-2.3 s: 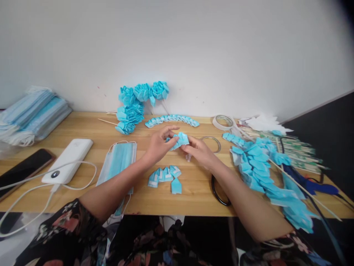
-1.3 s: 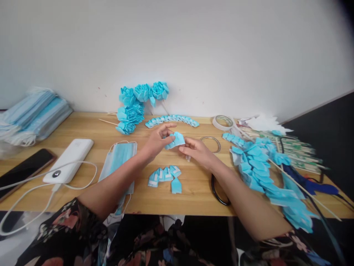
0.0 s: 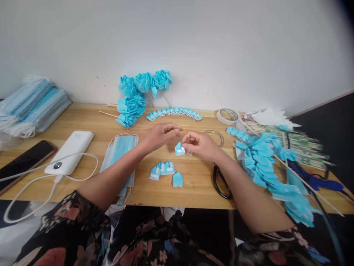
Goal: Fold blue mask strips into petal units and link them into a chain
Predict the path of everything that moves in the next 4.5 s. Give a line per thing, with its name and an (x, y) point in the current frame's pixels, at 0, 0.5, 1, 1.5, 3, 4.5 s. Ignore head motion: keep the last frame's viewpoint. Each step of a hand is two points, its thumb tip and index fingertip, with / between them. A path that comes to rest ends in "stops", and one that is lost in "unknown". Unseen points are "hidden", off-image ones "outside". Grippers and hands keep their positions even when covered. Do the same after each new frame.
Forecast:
folded blue petal unit: (180, 149) (184, 137) (183, 133) (180, 132) (181, 133) (182, 137)
left hand: (180, 131)/(182, 134) (185, 139)/(181, 142) (184, 137)/(181, 139) (181, 133)/(177, 137) (182, 136)/(178, 138) (184, 140)/(176, 144)
right hand: (183, 146)/(183, 145) (187, 133)/(187, 130) (187, 136)/(184, 127) (189, 133)/(186, 133) (187, 135)/(185, 138) (186, 139)/(181, 130)

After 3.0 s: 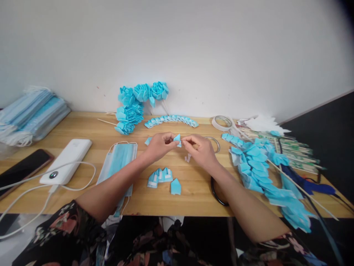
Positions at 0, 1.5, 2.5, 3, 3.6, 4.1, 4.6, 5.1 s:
right hand: (184, 142)/(182, 145) (183, 145)/(178, 137) (187, 141)/(184, 138) (183, 142)/(181, 143) (184, 142)/(181, 144) (185, 142)/(182, 145) (194, 137)/(190, 139) (194, 136)/(194, 141)

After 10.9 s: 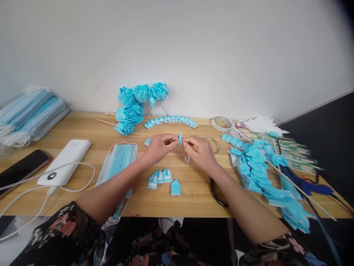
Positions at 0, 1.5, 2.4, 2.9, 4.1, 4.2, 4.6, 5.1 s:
short chain of linked blue petals: (148, 141) (148, 141) (148, 141) (156, 148) (169, 147) stops
left hand: (179, 143)/(178, 146) (179, 142)/(175, 145) (160, 133)/(161, 135) (158, 141)/(158, 144) (173, 140)/(176, 138) (173, 140)/(176, 139) (175, 141)/(178, 139) (179, 139)/(178, 137)
right hand: (185, 144)/(182, 147) (192, 137)/(187, 140) (190, 137)/(189, 141) (188, 139)/(187, 142) (186, 141)/(186, 147) (186, 141)/(186, 147) (185, 143)/(187, 148) (184, 144)/(186, 149)

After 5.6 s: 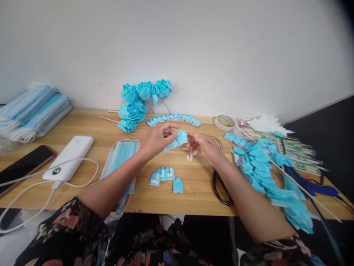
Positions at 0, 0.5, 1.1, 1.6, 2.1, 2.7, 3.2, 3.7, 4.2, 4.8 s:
short chain of linked blue petals: (176, 141) (181, 142) (179, 142) (179, 144) (180, 147) (182, 135) (181, 137) (184, 137) (178, 140) (163, 139)
folded blue petal unit: (183, 137) (187, 140) (189, 139) (186, 141) (186, 148) (191, 138) (188, 143) (190, 144) (186, 145) (170, 139)
left hand: (179, 136)/(179, 129) (182, 139)/(185, 131) (181, 132)/(183, 135) (181, 142)/(178, 145) (183, 148)/(181, 149) (187, 145)/(183, 148) (184, 145)/(178, 150) (186, 143)/(181, 146) (174, 132)/(171, 135) (154, 130)/(156, 133)
right hand: (192, 134)/(185, 140) (182, 146)/(183, 146) (185, 146)/(184, 145) (182, 148)/(184, 149) (184, 145)/(185, 145) (192, 135)/(192, 135) (188, 141)/(185, 129) (190, 142)/(186, 130) (188, 139)/(183, 131) (176, 163)/(170, 160)

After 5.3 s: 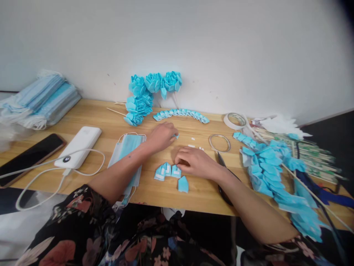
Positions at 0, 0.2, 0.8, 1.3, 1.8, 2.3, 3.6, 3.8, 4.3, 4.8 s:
short chain of linked blue petals: (176, 136) (174, 137) (176, 132) (180, 137) (181, 134) (172, 125) stops
folded blue petal unit: (176, 171) (176, 169) (185, 144) (193, 151) (194, 149) (193, 144) (199, 128) (198, 130) stops
left hand: (174, 136)/(177, 137) (171, 136)/(174, 138) (172, 133)/(177, 132) (177, 134)/(172, 139) (180, 131)/(177, 136) (191, 143)/(187, 147) (164, 144)/(162, 143) (161, 142)/(163, 140) (176, 135)/(174, 139) (196, 134)/(190, 139)
right hand: (179, 164)/(179, 167) (182, 162)/(180, 164) (192, 142)/(187, 141) (196, 145)/(187, 146) (198, 143)/(187, 137) (199, 137)/(194, 127) (200, 135)/(200, 140) (198, 136)/(199, 140) (198, 136)/(198, 140) (197, 137)/(199, 144)

